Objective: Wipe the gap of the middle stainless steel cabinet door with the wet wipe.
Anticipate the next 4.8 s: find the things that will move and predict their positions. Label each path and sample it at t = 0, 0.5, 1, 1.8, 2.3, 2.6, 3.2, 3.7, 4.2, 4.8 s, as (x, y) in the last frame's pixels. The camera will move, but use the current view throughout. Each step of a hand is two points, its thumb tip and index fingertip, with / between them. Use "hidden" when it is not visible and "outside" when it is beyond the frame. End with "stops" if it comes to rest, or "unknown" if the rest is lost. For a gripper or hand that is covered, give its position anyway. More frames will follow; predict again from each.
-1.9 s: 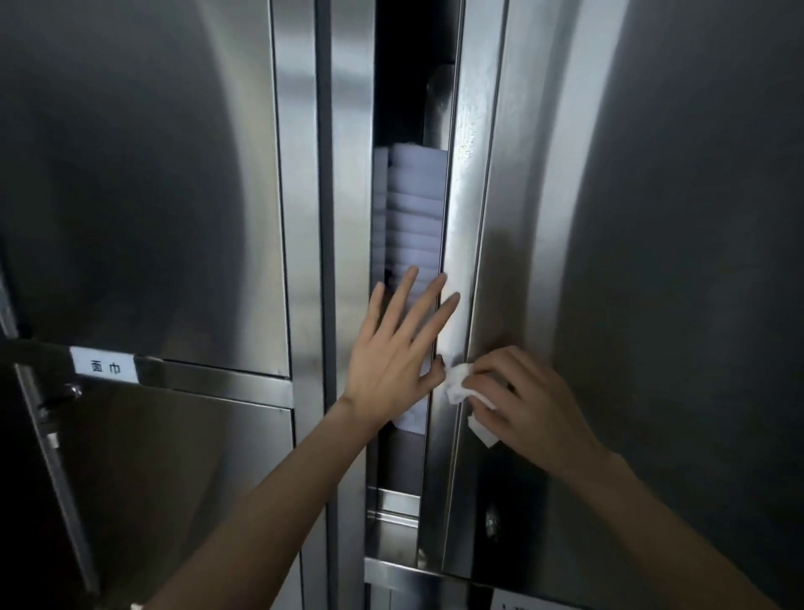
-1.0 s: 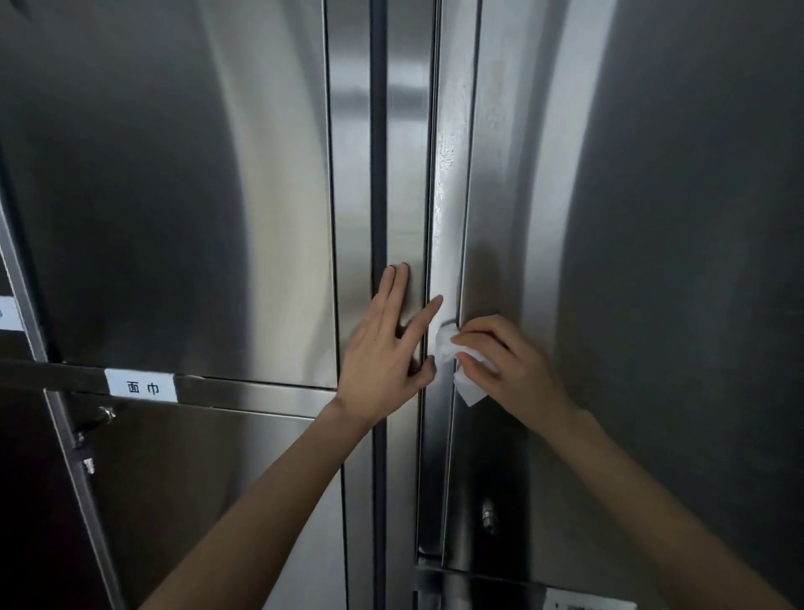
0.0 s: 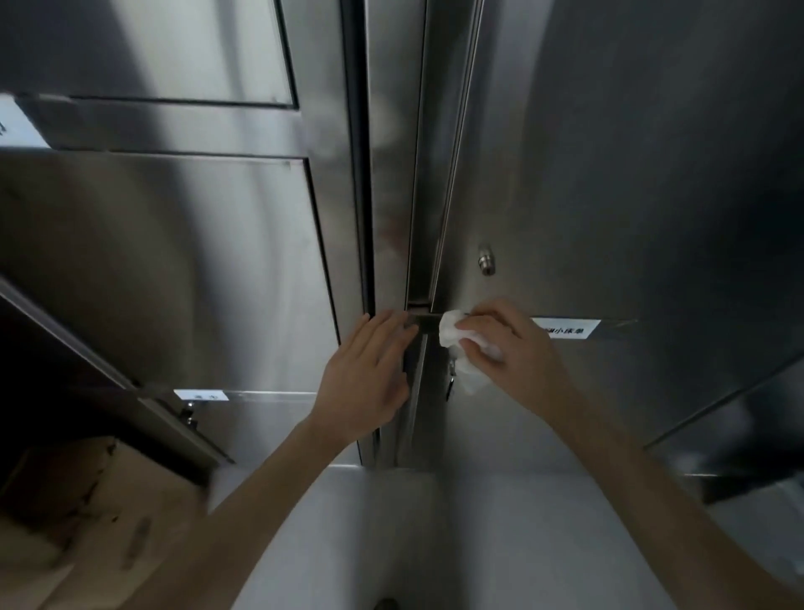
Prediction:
white wet wipe: (462, 342) (444, 420) (431, 409) (447, 406) (451, 394) (465, 389) (464, 366) (465, 346) stops
steel sliding door with keys: (553, 405) (553, 405) (553, 405) (553, 405) (497, 460) (517, 455) (520, 484) (487, 492) stops
left hand: (402, 379)/(408, 328) (397, 431)/(403, 395) (404, 397)/(415, 370) (420, 399)/(419, 369) (412, 383)/(434, 367) (446, 383)/(464, 363) (449, 380)/(468, 371) (419, 370)/(442, 353) (417, 374)/(444, 360) (421, 377)/(440, 356)
right hand: (464, 335)/(464, 325) (444, 418)/(443, 405) (437, 405)/(433, 396) (454, 400)/(451, 396) (458, 390)/(456, 384) (471, 386)/(468, 380) (476, 369)/(471, 363) (474, 345)/(471, 344) (474, 346)/(477, 353) (474, 350)/(473, 352)

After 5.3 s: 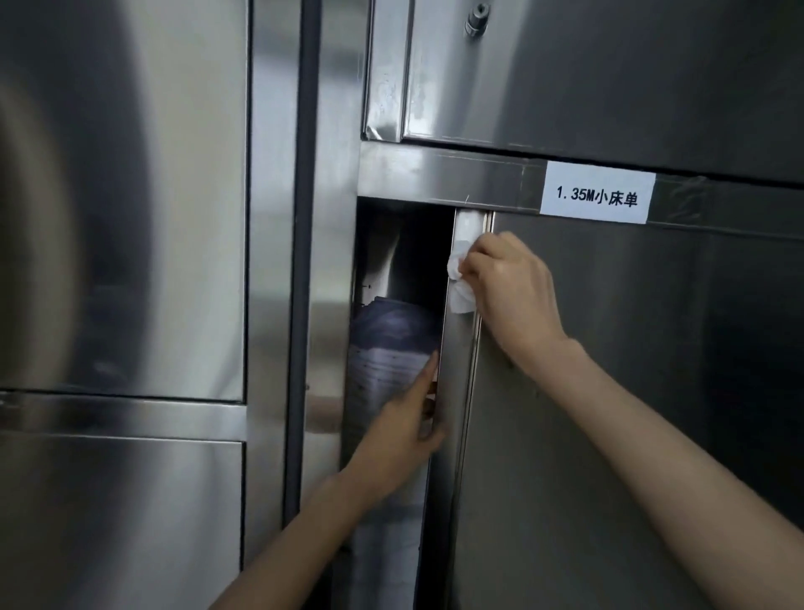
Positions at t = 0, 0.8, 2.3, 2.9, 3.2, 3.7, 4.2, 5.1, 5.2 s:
white wet wipe: (460, 274) (449, 307) (425, 261) (425, 250) (421, 324) (427, 325) (413, 413) (410, 437) (408, 445)
left hand: (449, 424)/(444, 349) (426, 428)/(419, 356) (367, 289)/(358, 219) (365, 292)/(357, 217) (362, 295)/(358, 220) (357, 298)/(365, 230) (364, 337)/(408, 286) (366, 336)/(411, 294) (369, 343)/(410, 297)
right hand: (469, 269)/(469, 272) (474, 324)/(465, 320) (441, 273)/(437, 271) (442, 273)/(436, 263) (443, 337)/(437, 335) (452, 345)/(452, 347) (433, 418)/(429, 423) (429, 435)/(422, 434) (428, 444)/(422, 444)

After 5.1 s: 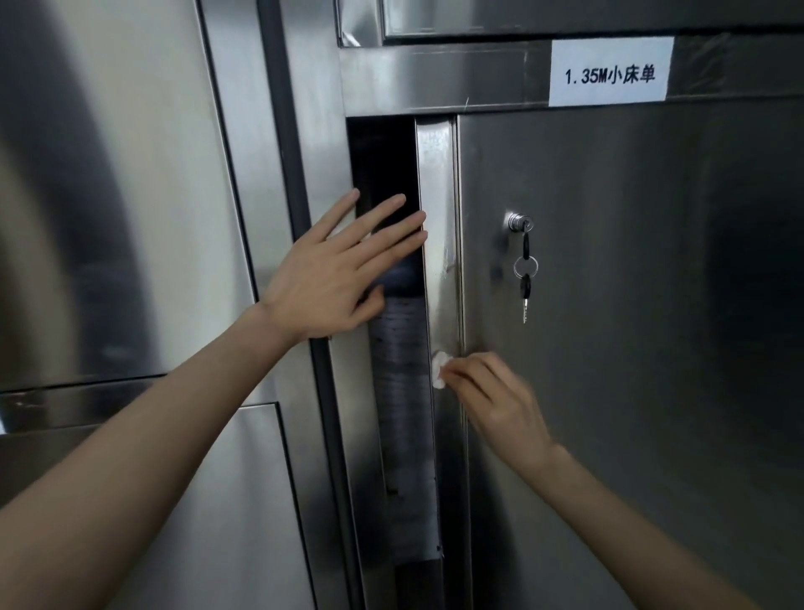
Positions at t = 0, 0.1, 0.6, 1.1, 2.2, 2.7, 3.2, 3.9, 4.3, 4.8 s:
white wet wipe: (441, 370) (441, 378) (467, 311) (486, 325) (443, 362) (450, 426) (452, 424) (471, 502) (466, 488) (448, 486)
left hand: (380, 275)/(420, 223) (384, 282)/(419, 226) (454, 346)/(468, 326) (470, 349)/(474, 318) (438, 389)/(442, 364) (449, 444)/(450, 426) (452, 445)/(453, 428) (465, 520)/(467, 499) (458, 515)/(462, 490) (455, 515)/(455, 494)
right hand: (460, 364)/(453, 365) (461, 373)/(454, 374) (490, 323)/(487, 324) (544, 306)/(528, 285) (540, 308)/(517, 258) (526, 320)/(511, 270) (511, 392)/(489, 354) (534, 382)/(506, 359) (534, 384)/(507, 358) (536, 388)/(508, 360)

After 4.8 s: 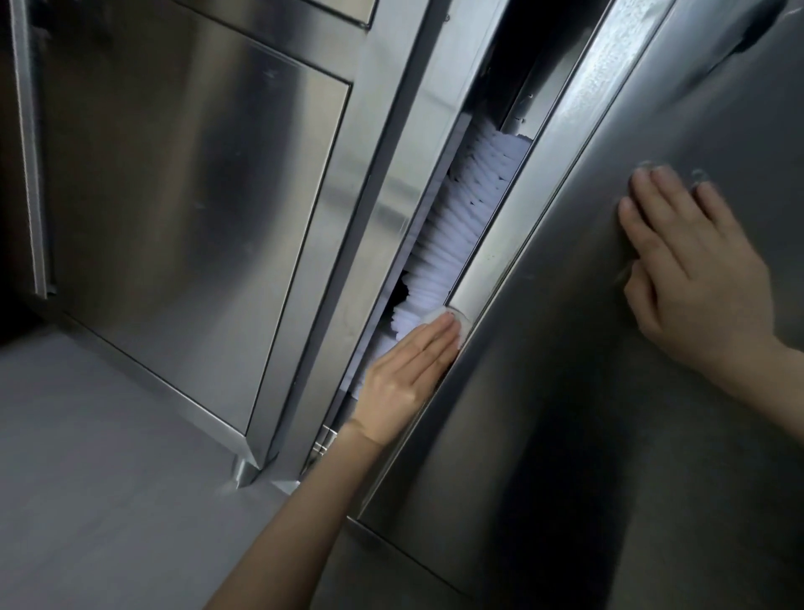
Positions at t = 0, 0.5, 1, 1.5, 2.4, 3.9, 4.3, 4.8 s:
white wet wipe: (452, 323) (444, 329) (438, 349) (411, 382) (356, 477) (459, 368) (428, 400) (424, 382)
left hand: (440, 355)/(455, 333) (426, 350)/(438, 328) (428, 353)/(433, 330) (419, 376)/(403, 367) (355, 479)/(352, 475) (444, 367)/(457, 349) (404, 419)/(427, 392) (401, 431)/(425, 393)
right hand: (640, 249)/(632, 190) (643, 247)/(631, 190) (639, 251)/(629, 189) (637, 254)/(628, 187) (541, 313)/(522, 278) (548, 319)/(531, 287) stops

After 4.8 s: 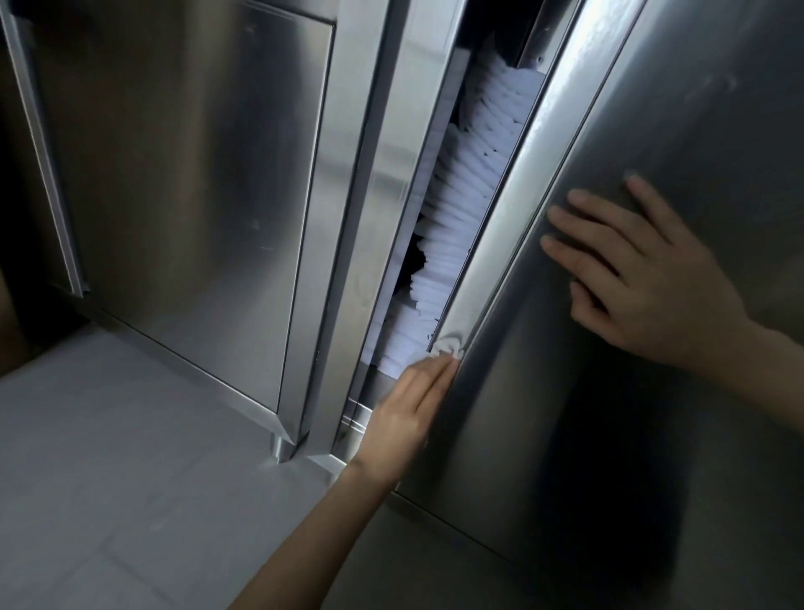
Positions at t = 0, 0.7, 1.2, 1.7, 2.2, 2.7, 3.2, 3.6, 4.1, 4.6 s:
white wet wipe: (446, 348) (463, 306) (509, 198) (515, 189) (499, 235) (561, 193) (574, 230) (505, 204) (499, 208) outside
steel sliding door with keys: (622, 296) (622, 296) (622, 296) (622, 296) (622, 296) (622, 296) (772, 148) (716, 136) (686, 138) outside
left hand: (426, 399)/(448, 359) (459, 341)/(473, 310) (504, 231)/(514, 200) (497, 197)/(501, 162) (481, 241)/(492, 216) (552, 247)/(577, 212) (569, 264)/(587, 219) (507, 256)/(520, 192) (495, 240)/(509, 196) outside
right hand: (575, 266)/(556, 233) (577, 267)/(561, 230) (651, 254)/(625, 199) (644, 260)/(623, 198) (645, 260)/(623, 201) (741, 265)/(713, 204) (770, 256)/(777, 179) (668, 233)/(685, 149) (657, 232)/(672, 149) outside/(732, 135)

